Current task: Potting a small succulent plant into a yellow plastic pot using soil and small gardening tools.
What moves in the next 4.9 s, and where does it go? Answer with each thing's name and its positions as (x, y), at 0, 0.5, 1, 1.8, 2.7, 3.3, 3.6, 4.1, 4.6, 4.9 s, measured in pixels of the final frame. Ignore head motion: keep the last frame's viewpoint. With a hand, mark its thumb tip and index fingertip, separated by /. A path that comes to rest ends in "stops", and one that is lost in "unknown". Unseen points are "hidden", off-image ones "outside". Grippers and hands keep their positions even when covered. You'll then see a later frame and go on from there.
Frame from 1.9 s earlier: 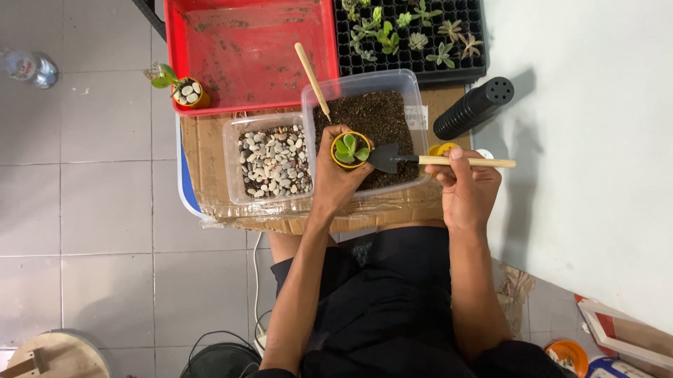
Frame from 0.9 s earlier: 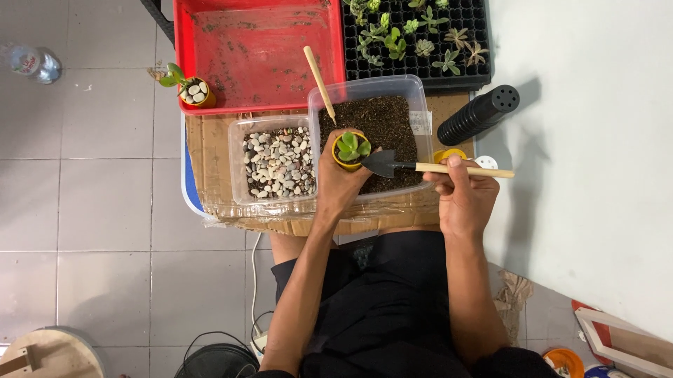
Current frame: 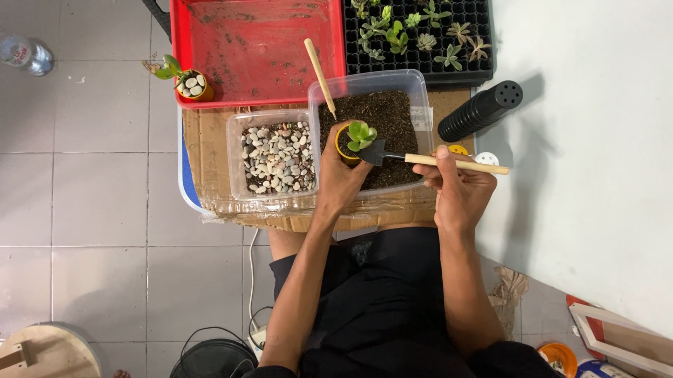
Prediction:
yellow pot with green succulent: (354, 141) (354, 137) (358, 140) (356, 144) (353, 144) (350, 144) (354, 142) (362, 142) (401, 126) (415, 139)
small black trowel with wooden handle: (433, 161) (439, 162) (431, 162) (424, 168) (408, 168) (446, 177) (414, 174) (395, 175) stops
left hand: (378, 148)/(362, 123) (376, 153)/(360, 120) (380, 153)/(359, 123) (386, 150)/(361, 127) (386, 148)/(355, 131) (385, 144)/(353, 130) (388, 141)/(357, 126) (391, 146)/(366, 124) (362, 159)/(362, 99) (359, 142)/(377, 102)
right hand: (443, 148)/(437, 153) (453, 152)/(446, 154) (446, 152)/(439, 155) (436, 162)/(433, 161) (420, 161)/(416, 162) (458, 173)/(452, 173) (410, 178)/(406, 161) (367, 164)/(388, 109) (388, 144)/(427, 92) (400, 158)/(448, 106)

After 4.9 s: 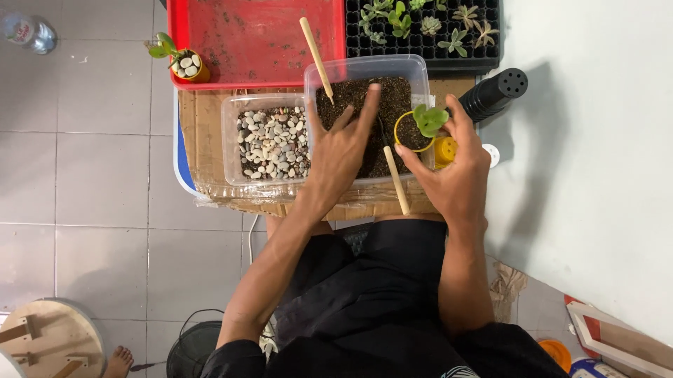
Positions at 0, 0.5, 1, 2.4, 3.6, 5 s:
yellow pot with green succulent: (415, 130) (414, 138) (403, 139) (192, 151) (209, 135) (245, 131)
left hand: (359, 133)/(379, 91) (362, 139)/(377, 127) (360, 134)/(356, 140) (222, 147)/(180, 136) (243, 138)/(199, 115) (272, 141)/(236, 111)
right hand: (399, 149)/(451, 97) (397, 156)/(449, 101) (390, 158)/(433, 107) (275, 131)/(268, 132) (273, 132)/(275, 139) (255, 152)/(243, 151)

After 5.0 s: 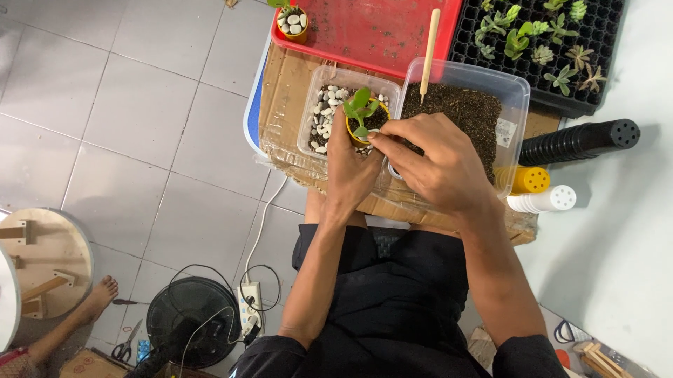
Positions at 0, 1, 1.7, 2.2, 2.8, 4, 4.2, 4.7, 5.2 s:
yellow pot with green succulent: (366, 120) (298, 124) (301, 126) (300, 127) (291, 126) (307, 126) (312, 122) (317, 123) (332, 122)
oblong white pebble: (373, 131) (296, 139) (297, 139) (294, 141) (290, 139) (302, 138) (306, 133) (307, 132) (325, 131)
round white pebble: hidden hidden hidden hidden hidden hidden hidden (362, 102) (338, 132)
left hand: (387, 138)/(368, 97) (307, 149)/(297, 95) (309, 143)/(305, 100) (305, 141)/(301, 101) (308, 142)/(294, 98) (330, 143)/(299, 114) (334, 143)/(304, 110) (341, 141)/(316, 105) (360, 143)/(333, 100)
right hand: (382, 147)/(374, 142) (345, 124)/(338, 123) (370, 103)/(360, 107) (364, 77)/(334, 74) (366, 111)/(368, 122) (351, 126)/(346, 125) (348, 120)/(343, 116) (365, 109)/(361, 103) (348, 137)/(341, 136)

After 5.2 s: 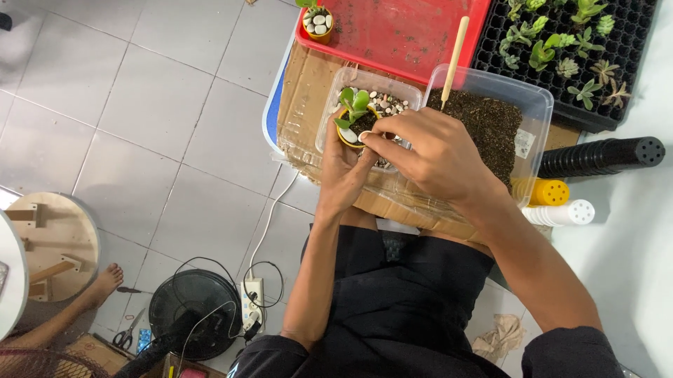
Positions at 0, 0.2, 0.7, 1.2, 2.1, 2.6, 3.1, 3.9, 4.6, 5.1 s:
yellow pot with green succulent: (356, 126) (355, 126) (303, 127) (307, 129) (318, 132) (329, 130) (337, 126) (352, 131) (305, 130) (305, 129)
oblong white pebble: (348, 134) (346, 135) (292, 136) (295, 139) (307, 141) (315, 133) (323, 123) (340, 127) (293, 128) (291, 126)
round white pebble: (365, 136) (361, 137) (306, 138) (310, 140) (322, 145) (328, 141) (332, 134) (348, 140) (300, 139) (300, 137)
left hand: (383, 148)/(359, 104) (381, 148)/(360, 106) (318, 135)/(307, 104) (319, 141)/(310, 105) (339, 154)/(313, 110) (342, 149)/(321, 111) (337, 140)/(335, 104) (345, 144)/(349, 108) (318, 132)/(311, 112) (318, 135)/(306, 109)
right hand: (374, 142)/(367, 140) (376, 146)/(365, 144) (378, 115)/(371, 108) (366, 117)/(356, 113) (369, 134)/(359, 129) (371, 140)/(367, 137) (387, 125)/(385, 123) (369, 151)/(359, 145) (379, 124)/(374, 117) (357, 129)/(349, 124)

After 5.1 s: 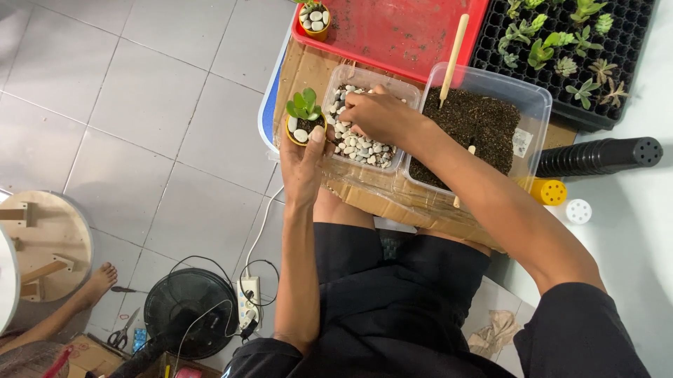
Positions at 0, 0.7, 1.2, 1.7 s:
yellow pot with green succulent: (306, 126) (329, 122) (339, 117) (358, 119)
oblong white pebble: (292, 123) (317, 114) (330, 103) (351, 103)
round white pebble: (301, 134) (318, 127) (326, 113) (346, 114)
small cream pebble: hidden (334, 132) (335, 126) (355, 128)
small pale pebble: hidden hidden (382, 101) (367, 128)
left hand: (320, 132)/(308, 106) (329, 132)/(324, 102) (318, 124)/(334, 93) (343, 122)/(361, 98)
right hand: (357, 127)/(349, 121) (353, 134)/(357, 126) (391, 119)/(382, 109) (386, 127)/(373, 125)

